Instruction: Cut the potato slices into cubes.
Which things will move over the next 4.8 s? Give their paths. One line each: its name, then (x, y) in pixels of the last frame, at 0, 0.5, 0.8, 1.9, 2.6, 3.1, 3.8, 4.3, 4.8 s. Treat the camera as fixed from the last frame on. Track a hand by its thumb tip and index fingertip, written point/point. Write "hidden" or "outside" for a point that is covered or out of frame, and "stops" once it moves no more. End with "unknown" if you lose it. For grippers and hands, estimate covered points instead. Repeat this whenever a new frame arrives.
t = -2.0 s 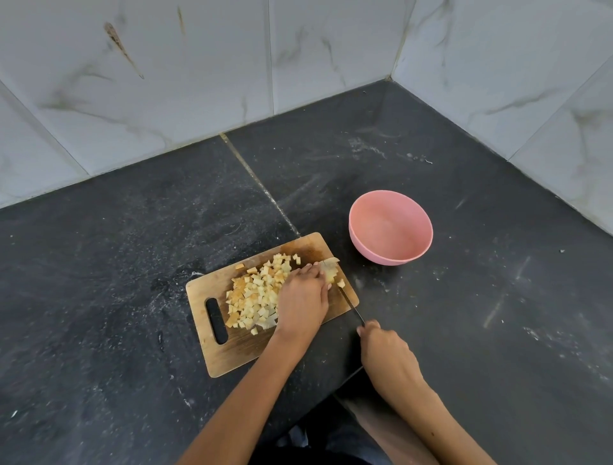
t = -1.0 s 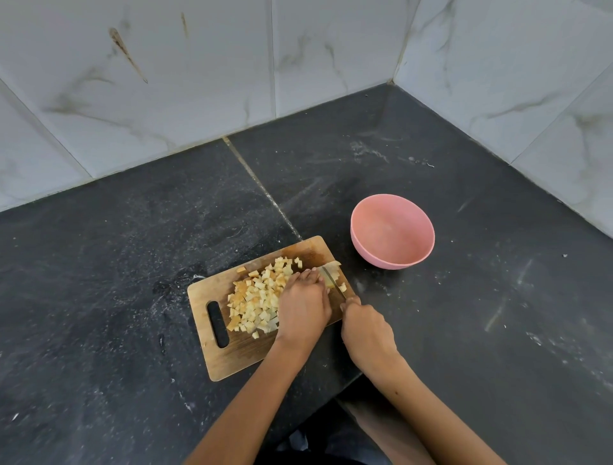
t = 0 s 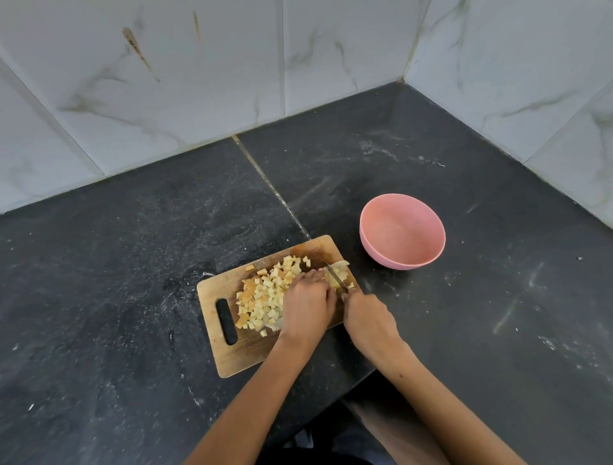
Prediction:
yellow-handled knife: (347, 291) (367, 328) (353, 303) (343, 293) (351, 313) (349, 303) (344, 313) (343, 305) (333, 296)
left hand: (332, 285)/(329, 282) (330, 296)/(329, 291) (321, 297)/(323, 292) (324, 297)/(323, 286) (324, 292)/(324, 296) (318, 299)/(322, 294) (319, 292)/(324, 296) (314, 298)/(314, 292) (317, 294)/(315, 294)
right hand: (349, 300)/(350, 299) (365, 332)/(372, 341) (348, 304)/(352, 315) (336, 292)/(339, 300) (351, 316)/(356, 318) (344, 302)/(346, 316) (342, 317)/(347, 321) (338, 303)/(340, 321) (333, 302)/(336, 300)

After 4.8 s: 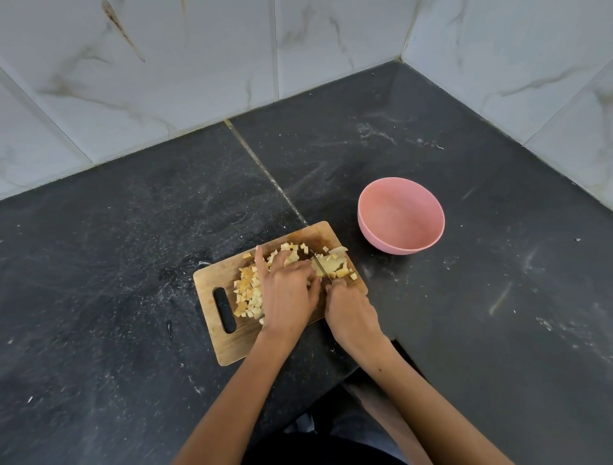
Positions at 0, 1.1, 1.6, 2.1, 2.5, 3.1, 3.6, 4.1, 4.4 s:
yellow-handled knife: (331, 282) (328, 282) (341, 306) (331, 288) (326, 286) (354, 318) (380, 298) (364, 292) (343, 289)
left hand: (315, 281)/(313, 281) (310, 281)/(312, 286) (310, 277)/(312, 284) (309, 273)/(310, 277) (309, 273)/(310, 279) (306, 274)/(308, 277) (347, 274)/(351, 251) (323, 259)/(325, 257) (304, 260)/(312, 254)
right hand: (332, 288)/(334, 286) (328, 289)/(330, 289) (339, 310)/(346, 314) (326, 286)/(329, 304) (327, 290)/(329, 295) (351, 318)/(356, 335) (374, 298)/(374, 320) (359, 292)/(360, 300) (342, 292)/(346, 294)

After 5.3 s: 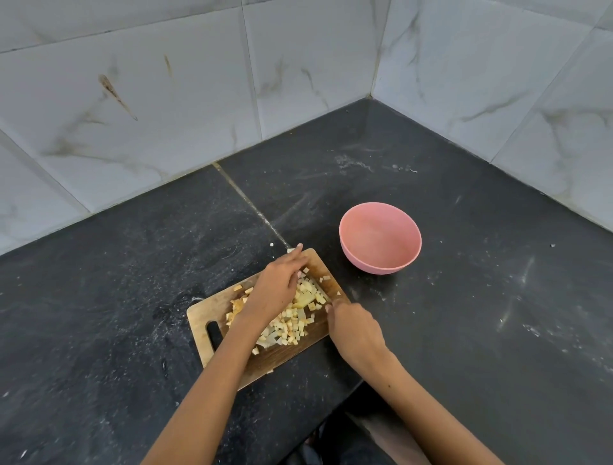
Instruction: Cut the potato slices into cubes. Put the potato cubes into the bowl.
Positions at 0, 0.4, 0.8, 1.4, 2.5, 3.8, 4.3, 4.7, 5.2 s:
yellow-handled knife: (331, 303) (348, 307) (338, 294) (333, 287) hidden (316, 273) stops
left hand: (297, 270)/(309, 254) (299, 274)/(315, 271) (286, 258)/(298, 253) (291, 244)/(300, 240) (270, 248)/(276, 240) (268, 290)/(270, 290) (238, 310)/(243, 292) (228, 344)/(227, 312) (241, 330)/(231, 309)
right hand: (332, 306)/(335, 305) (345, 308)/(350, 315) (334, 294)/(341, 295) (334, 295)/(340, 274) (300, 250)/(294, 240) (306, 284)/(295, 272) (294, 307)/(282, 290) (298, 303)/(290, 298) (299, 315)/(285, 302)

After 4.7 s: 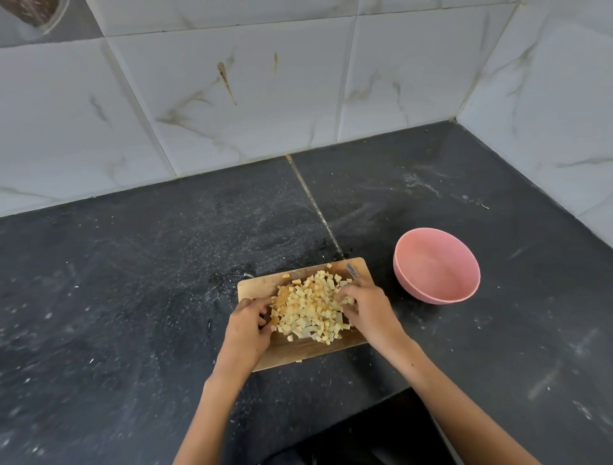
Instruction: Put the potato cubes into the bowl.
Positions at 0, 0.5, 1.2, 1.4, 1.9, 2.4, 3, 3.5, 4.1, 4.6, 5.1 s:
left hand: (267, 325)/(272, 296) (282, 316)/(276, 294) (283, 321)/(276, 300) (284, 322)/(277, 302) (288, 327)/(277, 302) (289, 326)/(278, 302) (293, 329)/(277, 298) (301, 330)/(297, 281) (304, 313)/(303, 285) (303, 299)/(307, 289) (299, 293)/(306, 283)
right hand: (339, 306)/(333, 299) (338, 318)/(327, 302) (321, 295)/(315, 286) (314, 297)/(312, 286) (352, 298)/(349, 284) (340, 307)/(344, 288) (320, 315)/(327, 285) (300, 329)/(298, 280) (311, 301)/(299, 283) (326, 291)/(312, 282) (328, 307)/(308, 288)

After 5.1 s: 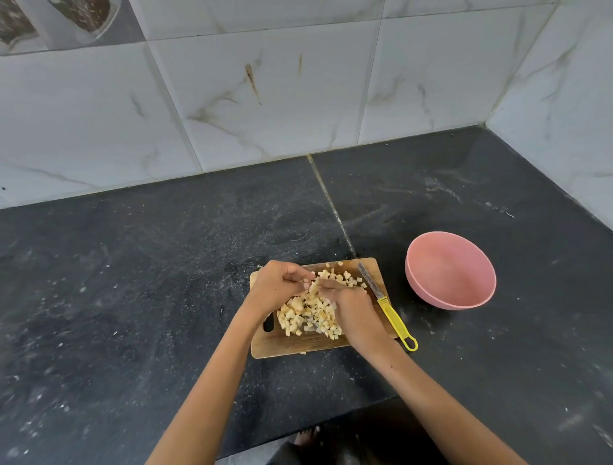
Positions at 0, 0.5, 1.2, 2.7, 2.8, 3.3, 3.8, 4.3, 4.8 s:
pile of potato cubes: (314, 307) (320, 305) (319, 306) (320, 301) (318, 302) (315, 301) (310, 307) (312, 305) (327, 297)
left hand: (308, 287)/(315, 277) (317, 286)/(318, 279) (310, 273)/(322, 273) (264, 311)/(266, 303) (262, 308)/(267, 303) (260, 298)/(263, 295) (282, 285)/(291, 275) (270, 284)/(280, 276) (241, 290)/(253, 280)
right hand: (335, 303)/(317, 283) (342, 283)/(332, 276) (322, 287)/(322, 280) (304, 303)/(297, 301) (303, 301)/(296, 297) (299, 292)/(293, 283) (301, 284)/(298, 284) (298, 275)/(292, 273) (264, 302)/(263, 289)

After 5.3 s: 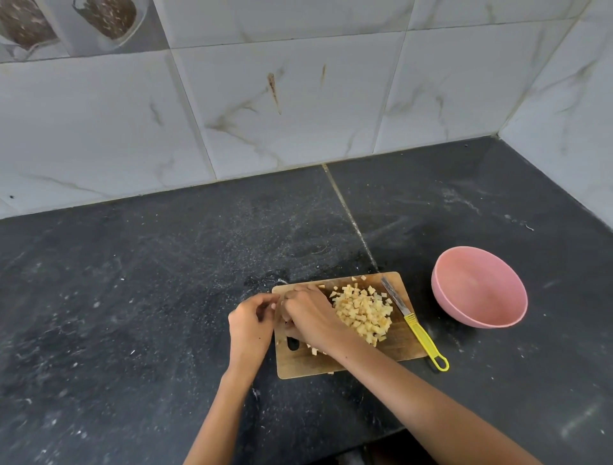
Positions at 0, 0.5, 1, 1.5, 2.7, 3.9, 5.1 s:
left hand: (268, 308)/(281, 297) (268, 315)/(283, 303) (283, 308)/(285, 308) (277, 312)/(282, 311) (314, 312)/(325, 304) (344, 318)/(349, 306) (359, 311)/(361, 293)
right hand: (282, 321)/(285, 315) (286, 313)/(280, 309) (299, 309)/(297, 303) (288, 309)/(294, 300) (371, 317)/(375, 300) (355, 314)/(350, 304) (376, 305)/(376, 296)

